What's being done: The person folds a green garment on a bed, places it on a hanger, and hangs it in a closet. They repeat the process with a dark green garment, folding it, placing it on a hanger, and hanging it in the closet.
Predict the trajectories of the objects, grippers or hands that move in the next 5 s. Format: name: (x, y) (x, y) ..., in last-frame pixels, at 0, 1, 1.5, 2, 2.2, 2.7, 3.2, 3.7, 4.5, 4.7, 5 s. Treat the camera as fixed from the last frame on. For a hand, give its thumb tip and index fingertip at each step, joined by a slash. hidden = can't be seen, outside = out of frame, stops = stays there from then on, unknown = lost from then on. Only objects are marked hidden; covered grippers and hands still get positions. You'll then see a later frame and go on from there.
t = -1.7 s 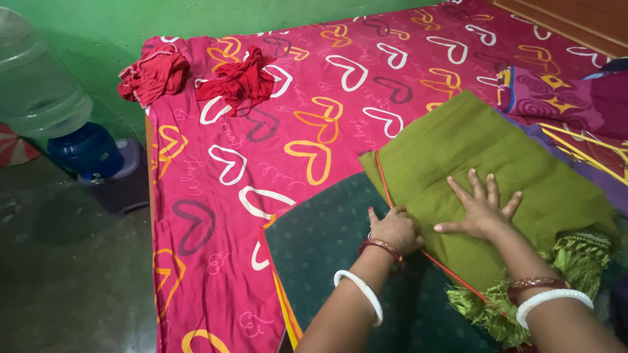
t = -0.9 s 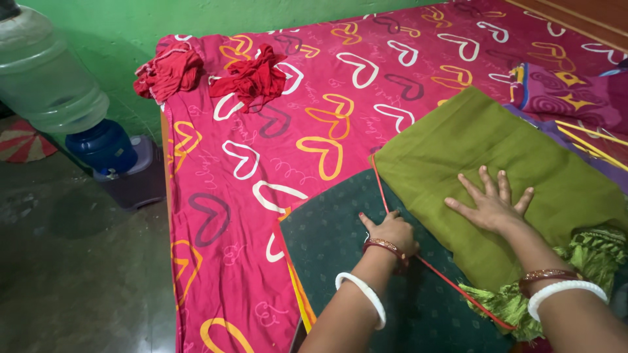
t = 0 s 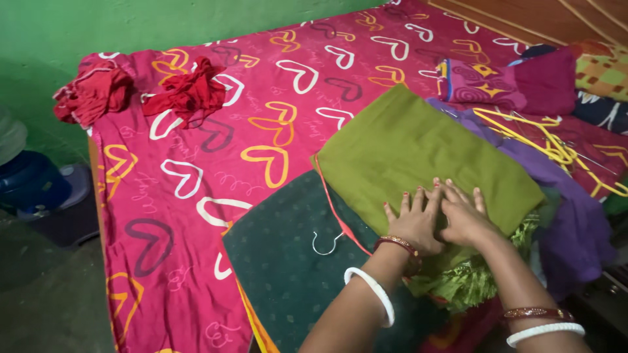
red hanger with metal hook: (348, 233) (348, 233) (348, 233) (348, 233) (348, 233) (344, 234) (339, 241) (334, 241) (340, 233) stops
left hand: (441, 251)/(437, 185) (456, 275)/(438, 199) (456, 275)/(439, 199) (447, 245)/(426, 201) (429, 225)/(416, 194) (351, 198)/(339, 174) (320, 210)/(313, 188) (318, 213)/(306, 188) (427, 236)/(391, 180) (439, 238)/(400, 180) (471, 250)/(438, 186)
right hand: (448, 235)/(438, 194) (480, 189)/(514, 168) (480, 169)/(494, 148) (402, 184)/(409, 154) (398, 177)/(406, 148) (390, 169)/(395, 137) (377, 167)/(382, 139) (378, 166)/(383, 140) (391, 173)/(394, 145) (402, 175)/(407, 148) (447, 172)/(475, 146)

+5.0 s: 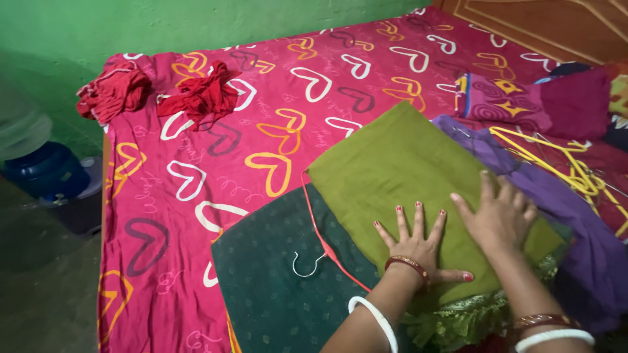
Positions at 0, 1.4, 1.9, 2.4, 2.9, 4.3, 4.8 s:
olive green fringed garment: (430, 206) (433, 211) (426, 215) (429, 220) (465, 237) outside outside
red hanger with metal hook: (330, 253) (330, 253) (328, 261) (344, 236) (399, 184) hidden hidden
left hand: (471, 285)/(441, 211) (400, 239)/(401, 226) (329, 252)/(328, 239) (304, 230)/(295, 208) (341, 222)/(344, 211) outside outside
right hand: (453, 196)/(486, 170) (401, 205)/(400, 198) (340, 273)/(335, 236) (347, 234)/(349, 218) (395, 181)/(393, 164) outside outside

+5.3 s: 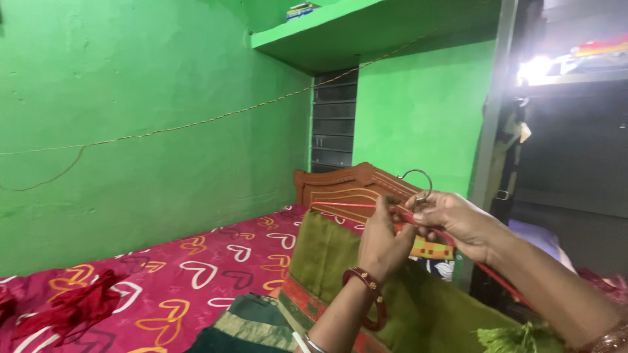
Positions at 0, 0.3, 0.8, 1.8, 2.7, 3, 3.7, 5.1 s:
olive green fringed garment: (407, 299) (454, 311) (559, 341) outside outside outside outside outside
red hanger with metal hook: (410, 216) (460, 220) (567, 232) outside outside outside outside outside
left hand: (408, 222)/(397, 202) (449, 218)/(453, 201) (552, 234)/(548, 206) outside outside outside outside outside
right hand: (413, 216)/(408, 209) (456, 218)/(453, 211) (558, 219)/(558, 216) outside outside outside outside outside

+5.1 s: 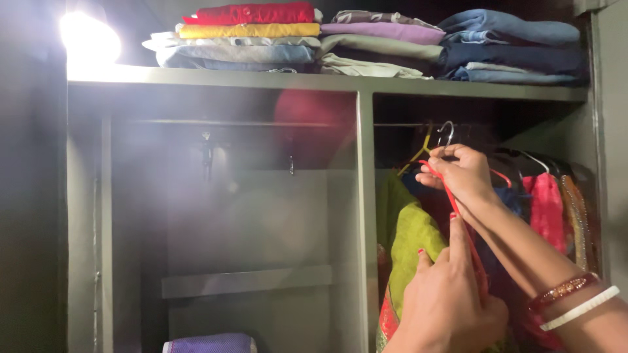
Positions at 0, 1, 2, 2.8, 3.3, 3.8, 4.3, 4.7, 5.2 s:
olive green fringed garment: (412, 250) (396, 220) (385, 217) (379, 214) (387, 214) (392, 210) (403, 211) (396, 212) (400, 216)
red hanger with metal hook: (442, 181) (400, 148) (373, 148) (377, 165) (413, 165) (415, 162) (419, 156) stops
left hand: (489, 303)/(442, 215) (435, 187)/(414, 155) (403, 178)/(386, 151) (419, 206)/(383, 168) (440, 205)/(432, 194) (444, 211)/(423, 207) (444, 237)/(417, 215) (440, 235)/(433, 218) (445, 239)/(407, 205)
right hand: (433, 159)/(432, 154) (399, 122)/(399, 118) (374, 133)/(379, 130) (378, 154)/(384, 129) (397, 152)/(405, 143) (413, 168)/(407, 151) (417, 191)/(436, 154) (423, 197)/(432, 161) (419, 200)/(434, 168)

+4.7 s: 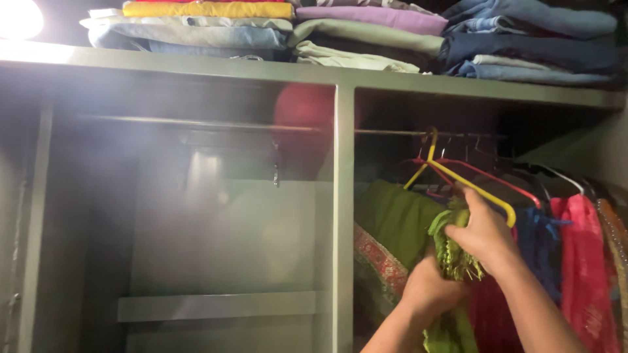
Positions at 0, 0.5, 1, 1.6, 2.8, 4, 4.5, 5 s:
olive green fringed garment: (412, 240) (415, 247) (453, 280) stops
left hand: (471, 284)/(461, 257) (479, 294)/(424, 238) (431, 283)/(410, 216) (375, 319)/(377, 238) outside unknown
right hand: (447, 228)/(461, 179) (441, 233)/(464, 190) (422, 247)/(425, 213) (381, 278)/(391, 235) outside unknown

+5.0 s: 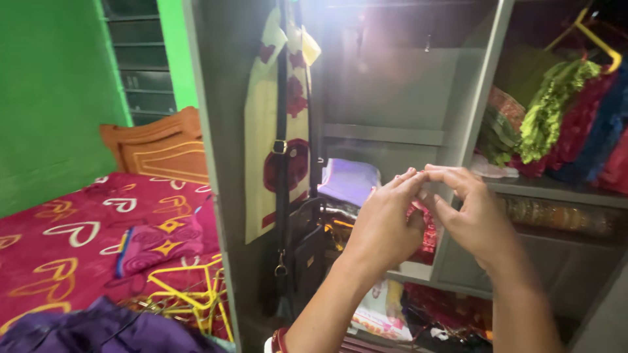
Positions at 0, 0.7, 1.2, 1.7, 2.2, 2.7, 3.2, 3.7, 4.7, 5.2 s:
left hand: (414, 217)/(426, 172) (365, 269)/(370, 210) (224, 276)/(228, 218) (43, 305)/(49, 238) outside outside (34, 329)/(21, 289) outside/(34, 340) outside/(57, 352) (152, 320)/(139, 293)
right hand: (430, 196)/(423, 174) (368, 233)/(360, 212) (244, 243)/(237, 219) (78, 262)/(78, 241) (1, 282)/(1, 264) (17, 279)/(16, 269) (59, 299)/(59, 292) (85, 332)/(92, 319) (106, 352)/(121, 333) (183, 298)/(191, 289)

